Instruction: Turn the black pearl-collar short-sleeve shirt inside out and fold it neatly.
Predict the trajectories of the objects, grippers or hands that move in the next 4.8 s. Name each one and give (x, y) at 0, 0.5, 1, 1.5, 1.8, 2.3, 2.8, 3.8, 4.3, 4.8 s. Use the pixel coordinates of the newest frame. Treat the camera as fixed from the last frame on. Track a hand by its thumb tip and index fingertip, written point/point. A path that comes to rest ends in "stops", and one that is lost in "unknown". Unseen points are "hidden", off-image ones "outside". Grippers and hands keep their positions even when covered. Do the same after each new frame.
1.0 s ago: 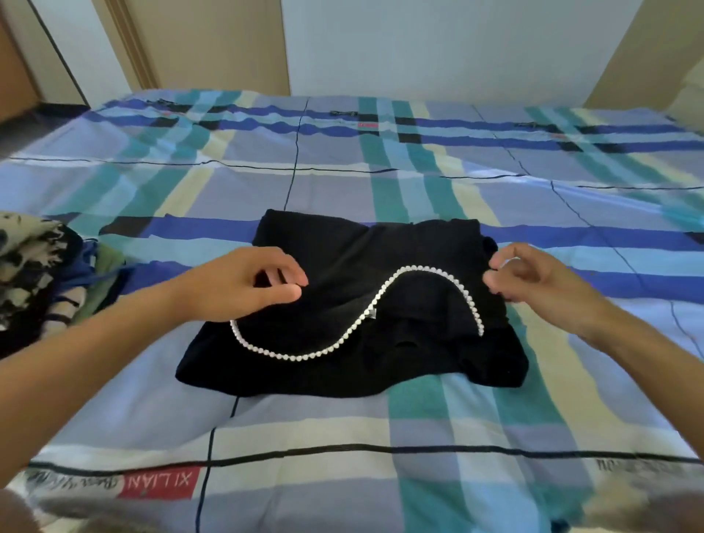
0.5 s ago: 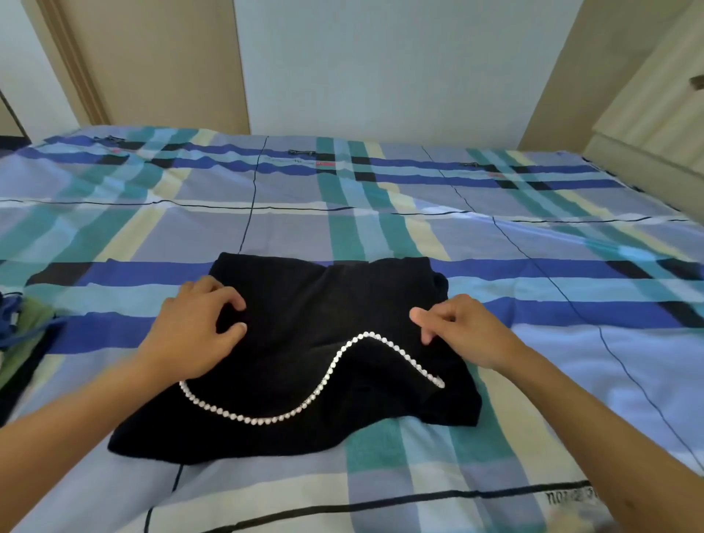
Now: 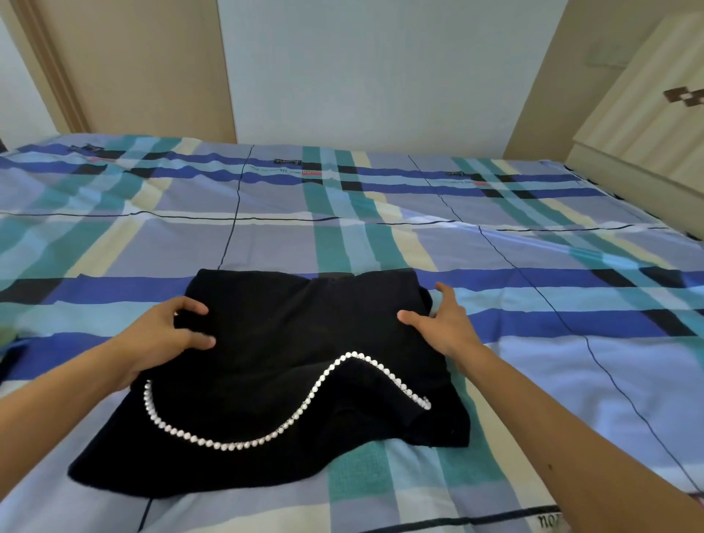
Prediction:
black pearl-collar shirt: (297, 374) (296, 368) (298, 365) (293, 367) (275, 360) (217, 380) (211, 379) (324, 389) (311, 381) (233, 285)
left hand: (216, 343)/(207, 316) (220, 301)/(204, 259) (399, 435)/(401, 420) (430, 406)/(418, 349) (402, 357)/(393, 303) (138, 356)/(132, 314) (191, 362)/(165, 332) (260, 341)/(244, 354) (233, 347)/(245, 314) (131, 211)/(152, 166)
right hand: (393, 312)/(432, 282) (410, 317)/(437, 279) (431, 300)/(425, 270) (426, 318)/(441, 272) (404, 277)/(406, 240) (230, 319)/(242, 289) (239, 367)/(291, 301) (393, 383)/(415, 330) (362, 392)/(389, 312) unknown

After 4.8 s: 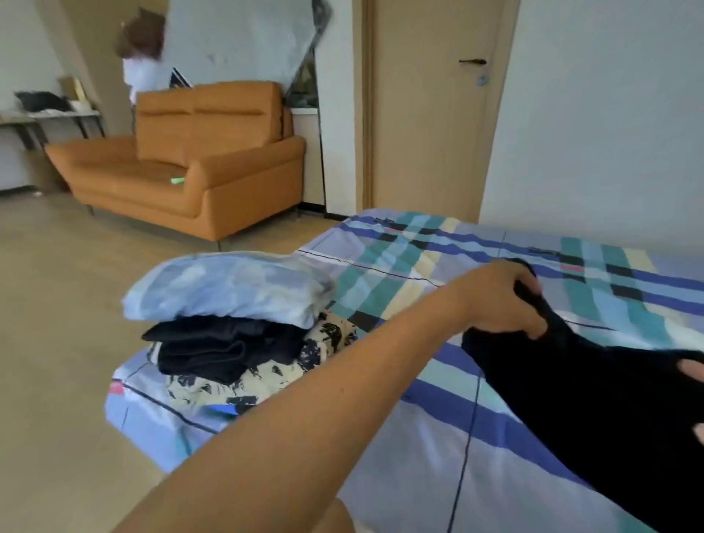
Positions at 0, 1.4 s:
black pearl-collar shirt: (611, 412) (239, 296)
left hand: (535, 331)/(538, 296) (244, 266)/(240, 250)

